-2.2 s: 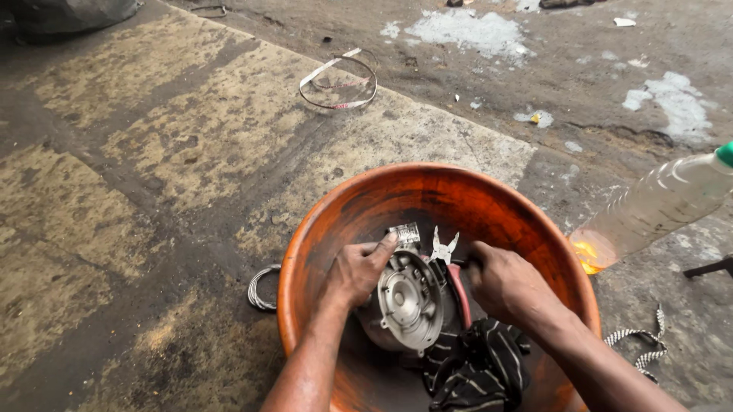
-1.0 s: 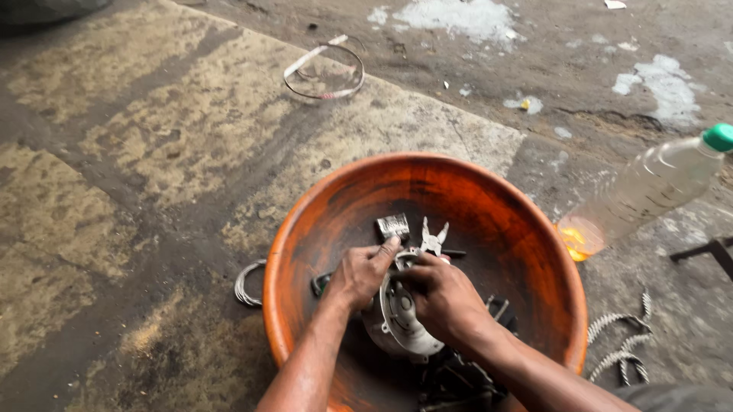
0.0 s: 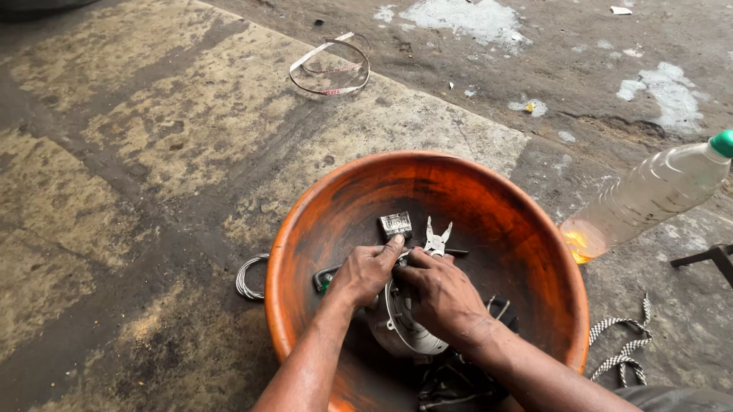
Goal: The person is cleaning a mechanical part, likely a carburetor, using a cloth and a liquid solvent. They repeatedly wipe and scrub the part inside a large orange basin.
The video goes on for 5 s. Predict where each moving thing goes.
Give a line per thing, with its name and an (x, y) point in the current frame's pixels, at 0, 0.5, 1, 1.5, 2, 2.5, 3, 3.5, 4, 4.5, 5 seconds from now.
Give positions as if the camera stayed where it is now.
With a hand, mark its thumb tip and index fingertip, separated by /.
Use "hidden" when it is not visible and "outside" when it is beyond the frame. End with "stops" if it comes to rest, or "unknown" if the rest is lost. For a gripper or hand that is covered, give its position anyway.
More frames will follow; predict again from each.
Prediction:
right hand: (420, 297)/(400, 273) (420, 296)/(400, 276) (424, 295)/(401, 274) (425, 299)/(397, 273) (420, 288)/(405, 274) (412, 286)/(399, 276) (418, 292)/(400, 279) (421, 295)/(399, 275) (411, 290)/(406, 276) stops

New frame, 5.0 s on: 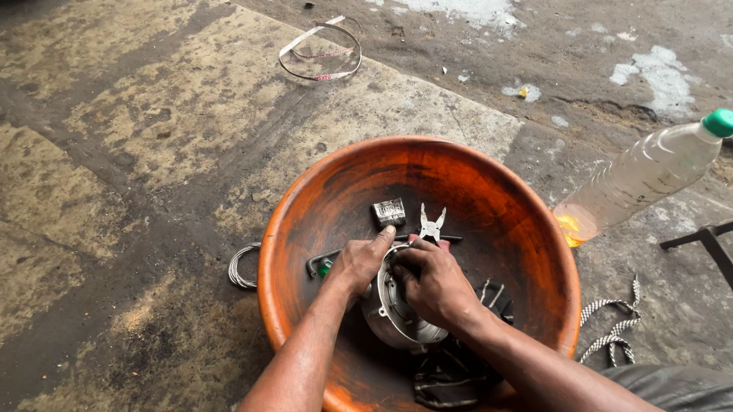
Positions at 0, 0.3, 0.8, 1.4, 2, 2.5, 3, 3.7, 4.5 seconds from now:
left hand: (390, 228)/(389, 265) (390, 226)/(391, 259) (390, 226)/(388, 258) (388, 225)/(388, 263) (390, 225)/(388, 259) (388, 226)/(384, 247) (390, 229)/(384, 246) (390, 238)/(386, 253) (389, 242)/(382, 255)
right hand: (400, 275)/(392, 262) (414, 281)/(390, 260) (409, 280)/(391, 264) (399, 268)/(397, 258) (397, 265)/(396, 251) (404, 310)/(387, 289) (404, 296)/(377, 279) (399, 300)/(379, 284) (400, 301)/(381, 294)

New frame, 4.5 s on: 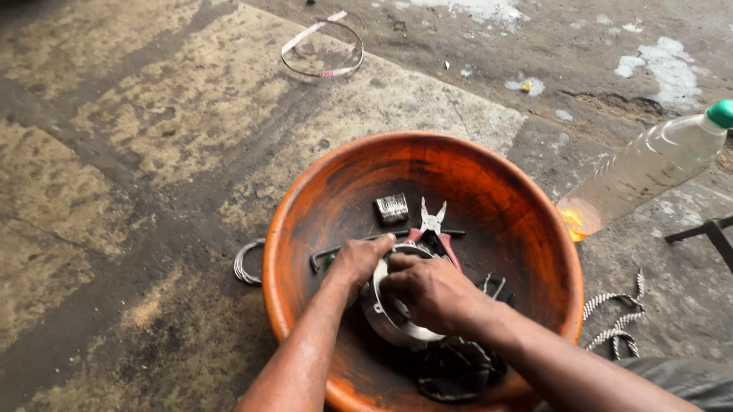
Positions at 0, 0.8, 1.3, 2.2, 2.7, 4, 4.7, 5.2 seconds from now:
right hand: (401, 295)/(382, 288) (404, 286)/(386, 281) (396, 291)/(381, 290) (398, 285)/(382, 282) (400, 292)/(389, 290) (415, 279)/(395, 257) (399, 274)/(389, 256) (401, 275)/(389, 259)

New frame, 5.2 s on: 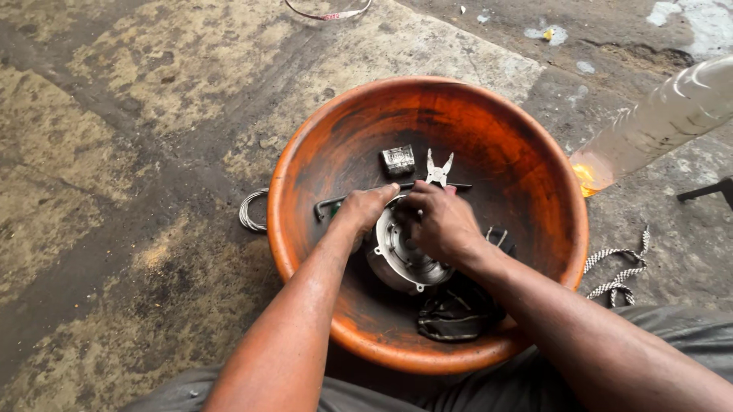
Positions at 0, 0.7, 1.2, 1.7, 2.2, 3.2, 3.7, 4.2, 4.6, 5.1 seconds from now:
right hand: (409, 223)/(398, 208) (419, 222)/(404, 199) (409, 220)/(404, 202) (410, 214)/(401, 204) (415, 221)/(406, 214) (410, 220)/(405, 215) (439, 200)/(437, 191) (426, 222)/(410, 220) (418, 228)/(406, 221) (418, 226)/(403, 221)

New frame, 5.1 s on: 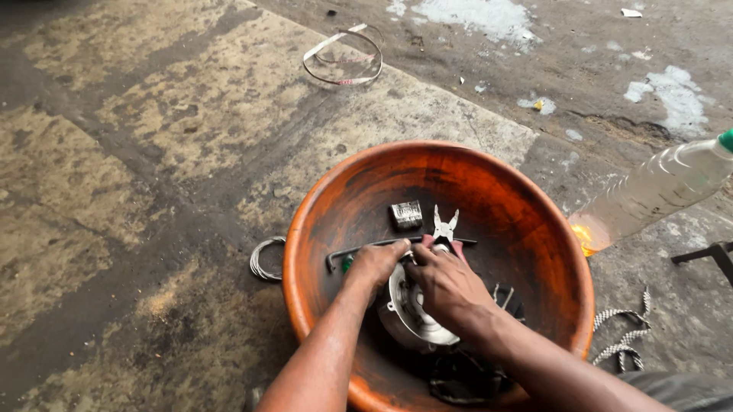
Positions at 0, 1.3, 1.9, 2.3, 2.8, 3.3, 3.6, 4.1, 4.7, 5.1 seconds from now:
left hand: (405, 242)/(390, 257) (405, 242)/(389, 256) (406, 244)/(388, 260) (407, 244)/(390, 258) (405, 240)/(396, 255) (403, 241)/(392, 255) (402, 241)/(394, 252) (407, 242)/(400, 256) (416, 251)/(403, 266) (419, 259)/(405, 266)
right hand: (428, 281)/(411, 275) (439, 288)/(413, 267) (431, 289)/(406, 261) (423, 277)/(414, 267) (412, 273)/(408, 269) (412, 274)/(409, 269) (413, 273)/(404, 268) (450, 259)/(451, 249) (441, 270)/(422, 261) (464, 275)/(460, 264)

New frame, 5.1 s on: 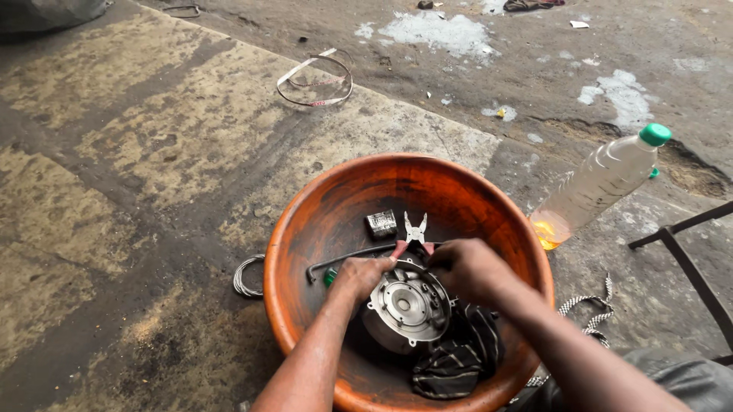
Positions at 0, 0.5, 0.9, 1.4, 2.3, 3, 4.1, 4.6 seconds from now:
round silver metal housing: (405, 306) (402, 303) (381, 277) (384, 271) (389, 272) (391, 272) (393, 272) (394, 266)
left hand: (392, 261)/(381, 270) (393, 266)/(394, 258) (386, 248)/(373, 230) (401, 236)/(386, 219) (406, 236)/(394, 220) (405, 234)/(394, 217) (408, 237)/(397, 220) (417, 246)/(385, 210)
right hand: (433, 272)/(429, 263) (471, 242)/(465, 239) (423, 280)/(420, 271) (421, 290)/(419, 281) (417, 287)/(418, 284) (415, 296)/(420, 299) (422, 308)/(414, 301) (425, 293)/(413, 280)

